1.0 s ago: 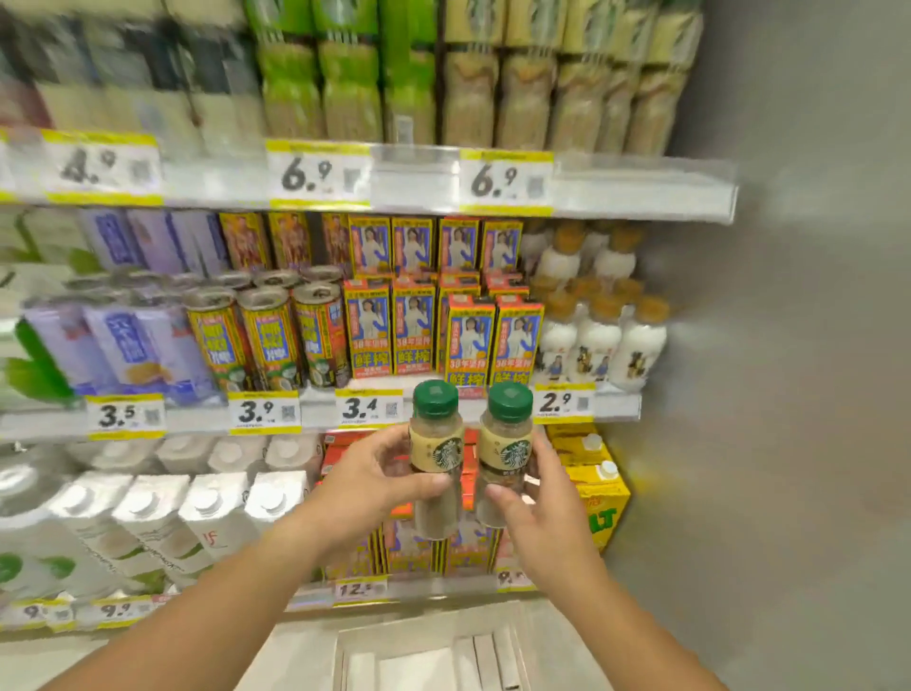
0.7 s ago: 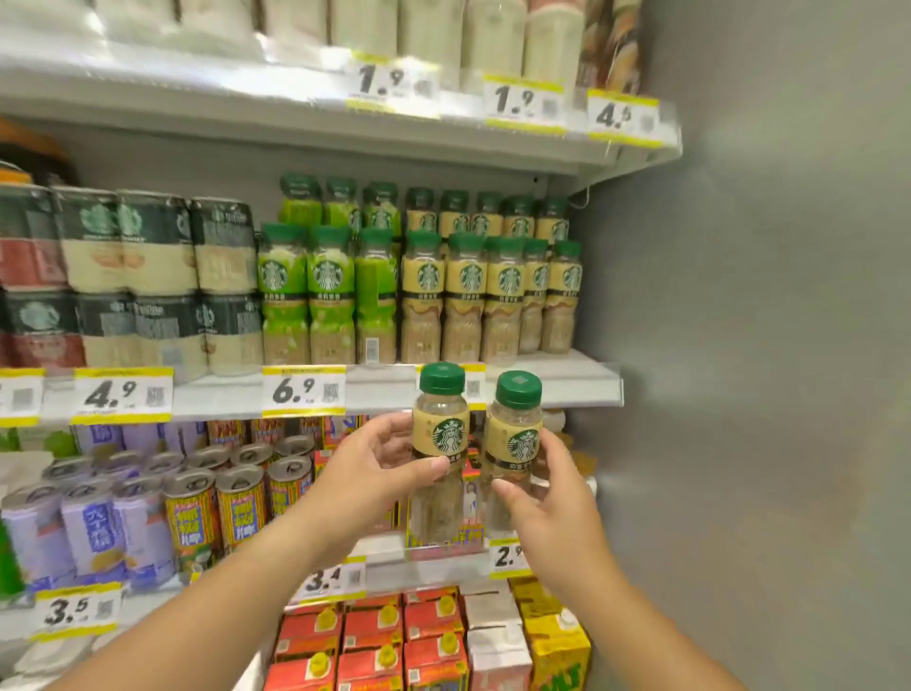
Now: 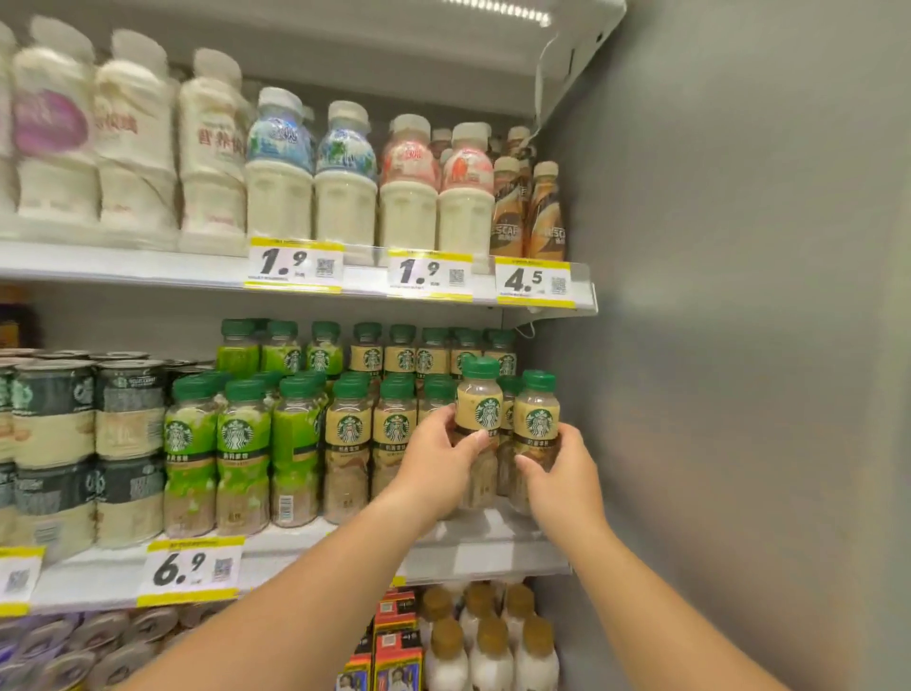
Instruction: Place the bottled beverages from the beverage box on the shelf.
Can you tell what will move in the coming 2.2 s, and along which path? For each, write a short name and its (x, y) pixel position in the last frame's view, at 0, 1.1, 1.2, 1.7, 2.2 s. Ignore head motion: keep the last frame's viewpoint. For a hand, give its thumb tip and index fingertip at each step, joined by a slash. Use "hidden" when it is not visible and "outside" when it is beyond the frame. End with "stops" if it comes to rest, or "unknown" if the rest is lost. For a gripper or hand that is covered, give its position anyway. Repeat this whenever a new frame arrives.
green-capped Starbucks coffee bottle: (478, 432) (483, 455) (483, 457) (480, 452) (479, 448)
green-capped Starbucks coffee bottle: (535, 440) (529, 455) (528, 456) (516, 450) (515, 446)
left hand: (484, 431)/(472, 411) (504, 498)/(461, 473) (499, 495)/(460, 478) (492, 488)/(469, 494) (482, 488)/(476, 492)
right hand: (519, 456)/(536, 429) (519, 473)/(533, 442) (522, 477)/(539, 448) (512, 472)/(531, 454) (514, 469)/(522, 455)

